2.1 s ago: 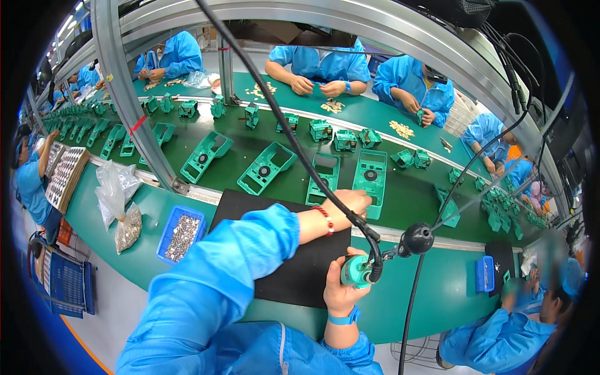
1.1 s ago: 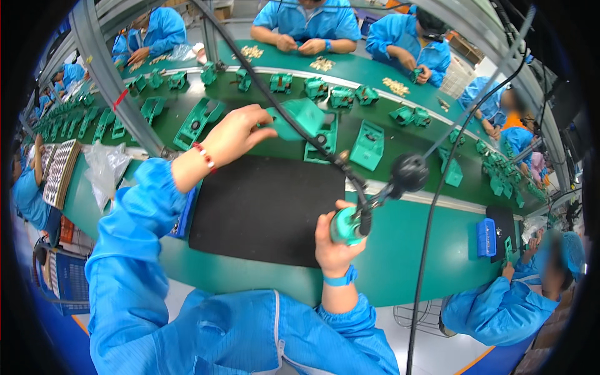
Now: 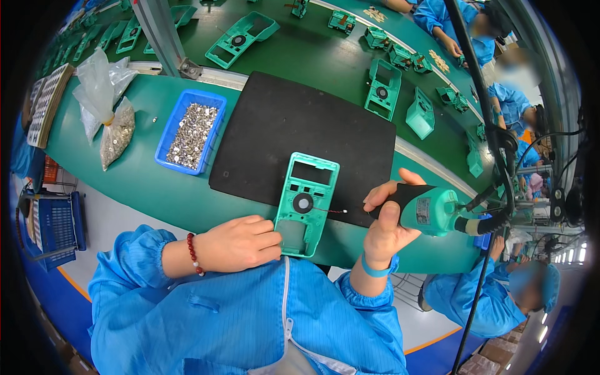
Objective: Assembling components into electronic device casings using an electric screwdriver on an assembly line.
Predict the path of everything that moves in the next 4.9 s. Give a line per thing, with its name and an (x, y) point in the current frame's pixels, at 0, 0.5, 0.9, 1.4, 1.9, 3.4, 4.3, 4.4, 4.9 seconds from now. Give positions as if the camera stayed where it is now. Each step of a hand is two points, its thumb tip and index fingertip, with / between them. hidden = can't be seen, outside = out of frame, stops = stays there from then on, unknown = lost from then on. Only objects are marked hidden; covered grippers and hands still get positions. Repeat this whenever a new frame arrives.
green and black electric screwdriver: (417, 208) (421, 210) (415, 212) (412, 207) (397, 228) (370, 194) (406, 211) (405, 214) (395, 215)
left hand: (270, 262)/(271, 252) (201, 142)/(200, 134) (193, 145)/(191, 142) (244, 177)/(242, 170) (301, 222)/(299, 210) (300, 242)/(301, 218) (295, 234)/(303, 209) (260, 185)/(265, 167) (186, 141)/(186, 138)
right hand: (387, 202)/(403, 166) (386, 204)/(407, 168) (384, 209)/(400, 169) (369, 206)/(393, 162) (358, 238)/(359, 196) (330, 188)/(340, 173) (372, 212)/(382, 173) (392, 234)/(388, 169) (390, 244)/(387, 169)

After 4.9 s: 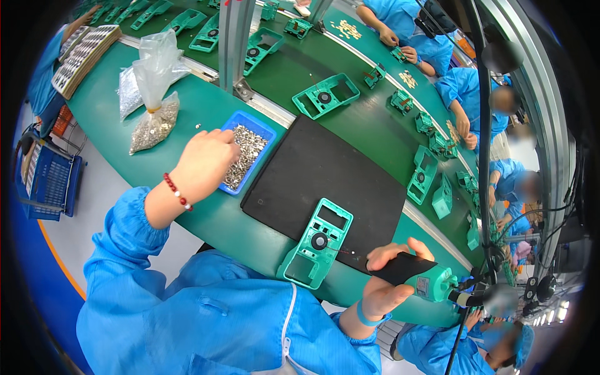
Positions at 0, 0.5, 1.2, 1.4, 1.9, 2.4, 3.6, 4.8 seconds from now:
green and black electric screwdriver: (415, 275) (413, 268) (402, 276) (401, 281) (390, 265) (386, 259) (411, 283) (398, 286)
left hand: (230, 160)/(230, 157) (310, 250)/(308, 244) (319, 262)/(316, 254) (319, 264)/(319, 250) (310, 271)/(316, 243) (309, 268)/(316, 244) (225, 167)/(228, 160) (306, 266)/(312, 253)
right hand: (411, 295)/(413, 238) (405, 274)/(396, 244) (388, 284)/(375, 254) (389, 283)/(377, 258) (362, 257)/(366, 242) (355, 251)/(361, 241) (393, 275)/(391, 258) (377, 294)/(371, 261)

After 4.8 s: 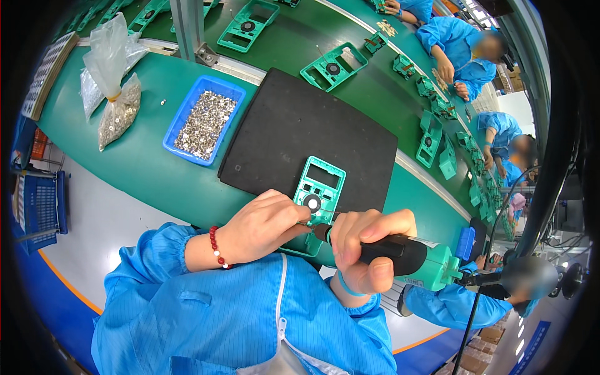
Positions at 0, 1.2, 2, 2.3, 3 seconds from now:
green and black electric screwdriver: (405, 257) (364, 202) (353, 190) (350, 185) (447, 192)
green casing with speaker and wire: (312, 204) (312, 204) (312, 204) (312, 204) (325, 212)
left hand: (302, 235)/(307, 221) (303, 265)/(303, 227) (300, 259)/(299, 234) (302, 256)/(302, 233) (276, 256)/(287, 248)
right hand: (384, 269)/(372, 228) (330, 196)/(336, 179) (302, 187)/(321, 175) (302, 177)/(319, 171) (431, 172)/(439, 157)

